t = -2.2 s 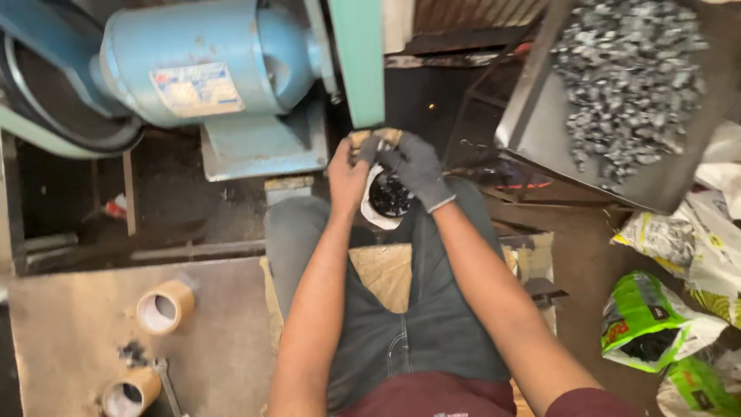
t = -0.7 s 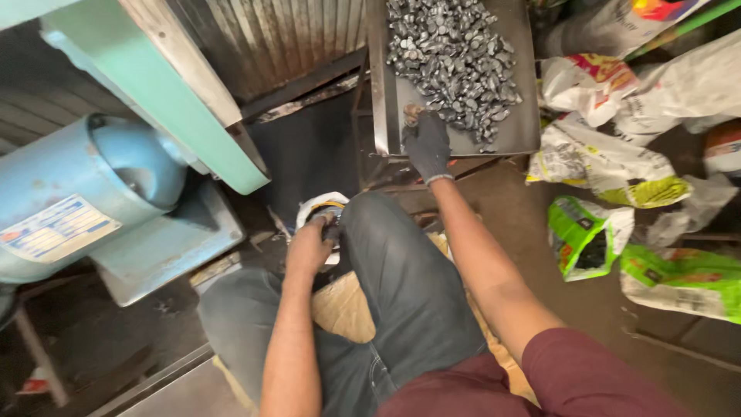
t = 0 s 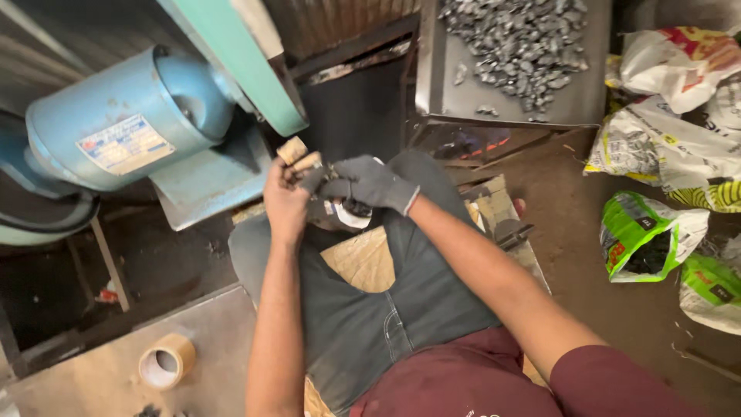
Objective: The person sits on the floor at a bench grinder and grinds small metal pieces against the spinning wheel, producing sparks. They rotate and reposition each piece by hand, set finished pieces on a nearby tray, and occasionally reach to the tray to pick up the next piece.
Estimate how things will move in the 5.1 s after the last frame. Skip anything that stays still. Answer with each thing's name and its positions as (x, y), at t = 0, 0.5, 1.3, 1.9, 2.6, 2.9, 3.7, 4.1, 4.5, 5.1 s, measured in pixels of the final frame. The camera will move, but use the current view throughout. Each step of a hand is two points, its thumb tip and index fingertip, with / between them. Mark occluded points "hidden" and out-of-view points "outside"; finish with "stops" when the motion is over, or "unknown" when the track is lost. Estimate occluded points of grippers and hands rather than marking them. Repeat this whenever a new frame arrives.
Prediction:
small metal piece: (323, 176) (313, 148) (323, 149) (330, 164) (318, 149) (333, 162) hidden hidden hidden hidden
left hand: (314, 176)/(300, 155) (306, 164)/(314, 148) (307, 168)/(321, 153) (323, 180)/(317, 167) (310, 172)/(304, 161) (319, 178)/(325, 168) (324, 192)/(324, 180) (374, 160)/(374, 131) (346, 163)/(317, 136) (316, 167)/(315, 153)
right hand: (330, 195)/(330, 189) (316, 150)/(315, 152) (330, 135)/(326, 140) (336, 180)/(336, 171) (324, 159)/(321, 154) (335, 161)/(333, 149) (398, 107)/(405, 104) unknown

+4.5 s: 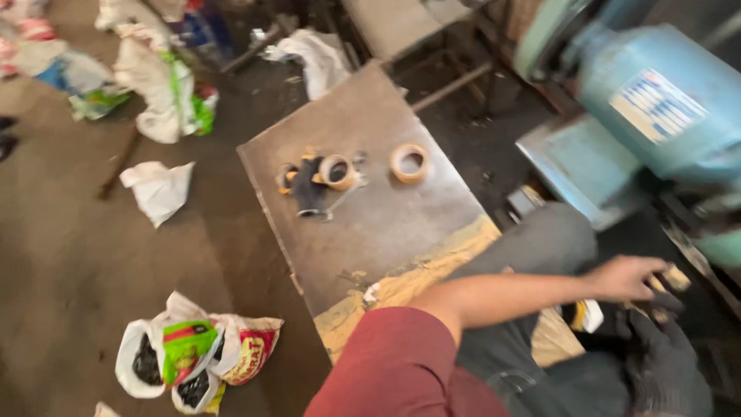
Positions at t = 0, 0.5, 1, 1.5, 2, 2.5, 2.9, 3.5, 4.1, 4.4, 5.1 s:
small metal piece: hidden (635, 280) (651, 270) (655, 275) (649, 279) (659, 267) (663, 270) (670, 274) hidden hidden hidden
left hand: (691, 313)/(711, 277) (635, 269)/(647, 265) (626, 271)/(637, 265) (618, 270)/(627, 267) (617, 271)/(630, 265) (617, 261)/(629, 254) (623, 263)/(631, 257) (631, 259)/(655, 270) (597, 317)/(613, 312) (611, 324)/(619, 320) (667, 302)/(696, 284)
right hand: (640, 319)/(642, 309) (638, 282)/(633, 278) (633, 277)/(635, 280) (676, 287)/(668, 281) (651, 293)/(663, 286) (656, 277)/(649, 274) (657, 280)/(660, 276) (696, 275)/(688, 272) outside outside (641, 311)/(656, 304)

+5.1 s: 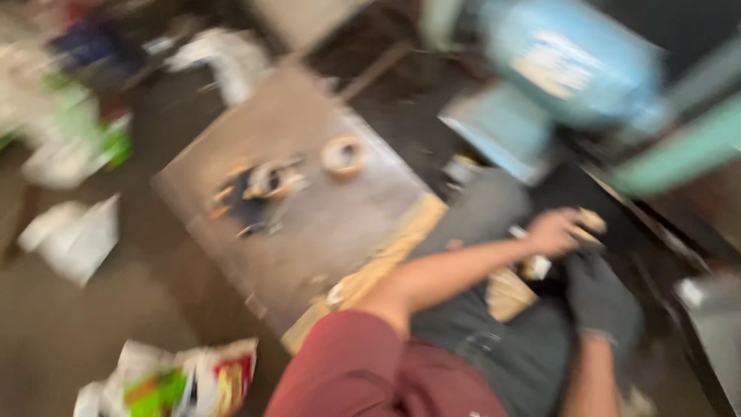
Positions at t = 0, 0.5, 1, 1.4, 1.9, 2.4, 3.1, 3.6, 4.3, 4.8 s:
small metal piece: hidden (575, 212) (581, 227) (589, 215) (574, 228) (578, 205) (586, 224) hidden hidden hidden
left hand: (594, 242)/(614, 221) (553, 212)/(566, 214) (561, 229)/(560, 226) (562, 217)/(568, 216) (548, 225)/(559, 215) (556, 210)/(565, 202) (573, 219)/(579, 214) unknown
right hand: (575, 255)/(586, 245) (571, 218)/(566, 225) (573, 236)/(591, 227) (601, 224)/(594, 220) (574, 240)/(587, 228) (579, 217)/(573, 217) (608, 230)/(612, 223) (594, 214)/(590, 209) (612, 249)/(616, 242) (593, 250)/(601, 241)

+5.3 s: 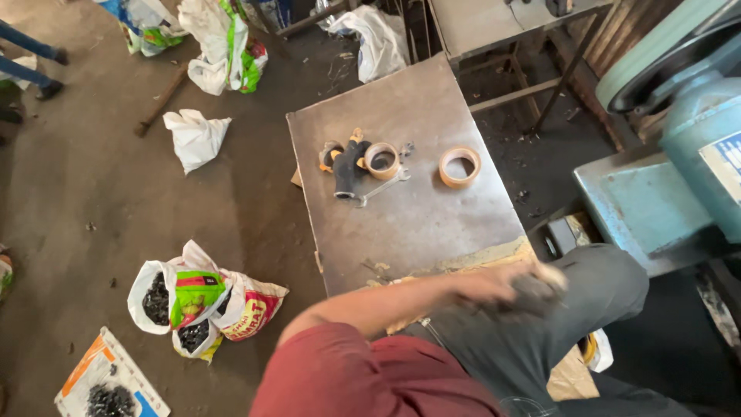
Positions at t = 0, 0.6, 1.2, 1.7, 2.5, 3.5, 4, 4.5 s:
round metal disc with shaft: (533, 292) (428, 218) (423, 222) stops
small metal piece: hidden hidden hidden hidden (655, 379) (679, 358) (700, 344) (674, 349)
left hand: (527, 302)/(549, 287) (432, 215)/(434, 190) (597, 329)/(627, 299) (648, 356)/(663, 349) (633, 357)/(658, 345) (638, 331)/(651, 332) (670, 324)/(685, 335) (645, 329)/(668, 327)
right hand: (690, 366)/(711, 362) (683, 372)/(710, 368) (677, 364)/(712, 362) (643, 372)/(664, 365) (636, 380)/(638, 371) (683, 361)/(700, 359) (720, 357)/(706, 347) (664, 354)/(672, 351)

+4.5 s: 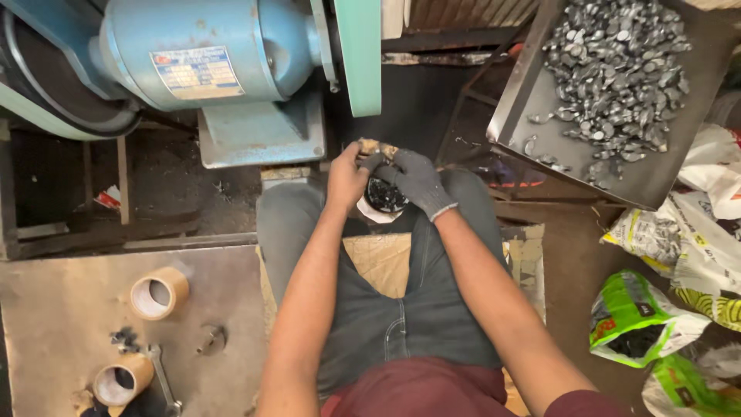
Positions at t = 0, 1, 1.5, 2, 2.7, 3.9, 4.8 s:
small metal piece: (380, 152) (383, 143) (374, 153) (376, 132) hidden hidden hidden
small metal piece: hidden hidden hidden hidden (489, 114) (367, 135) (377, 130)
left hand: (362, 163)/(364, 145) (362, 156)/(364, 145) (365, 155)/(371, 151) (355, 159)/(362, 148) (394, 179)/(399, 165) (353, 154)/(361, 138) (358, 146)/(374, 134)
right hand: (379, 168)/(381, 155) (385, 147)/(387, 131) (386, 147)/(389, 137) (401, 129)/(400, 117) (484, 124)/(490, 108) (370, 134)/(371, 144) (390, 117)/(384, 116)

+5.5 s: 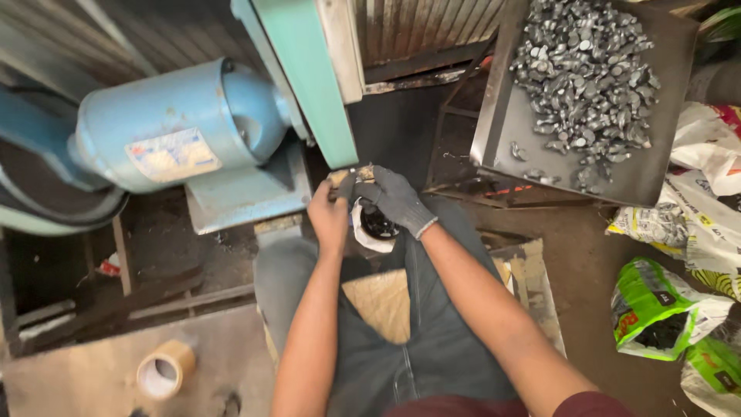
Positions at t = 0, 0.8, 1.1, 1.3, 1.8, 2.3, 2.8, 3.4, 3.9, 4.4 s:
small metal piece: hidden hidden hidden hidden hidden (355, 197) (346, 177) (377, 191) (364, 168) (364, 188)
left hand: (340, 194)/(337, 183) (350, 194)/(355, 182) (337, 189)/(356, 169) (341, 194)/(353, 184) (389, 210)/(390, 202) (352, 211)/(341, 189) (338, 195)/(345, 185) (354, 206)/(355, 201) (346, 190)/(358, 172) (347, 200)/(345, 186)
right hand: (359, 188)/(363, 182) (373, 181)/(372, 172) (367, 147)/(364, 145) (385, 163)/(382, 155) (491, 147)/(504, 130) (367, 220)/(368, 211) (350, 188)/(349, 190) (373, 203)/(367, 181) (372, 153)/(368, 155) (368, 203)/(366, 187)

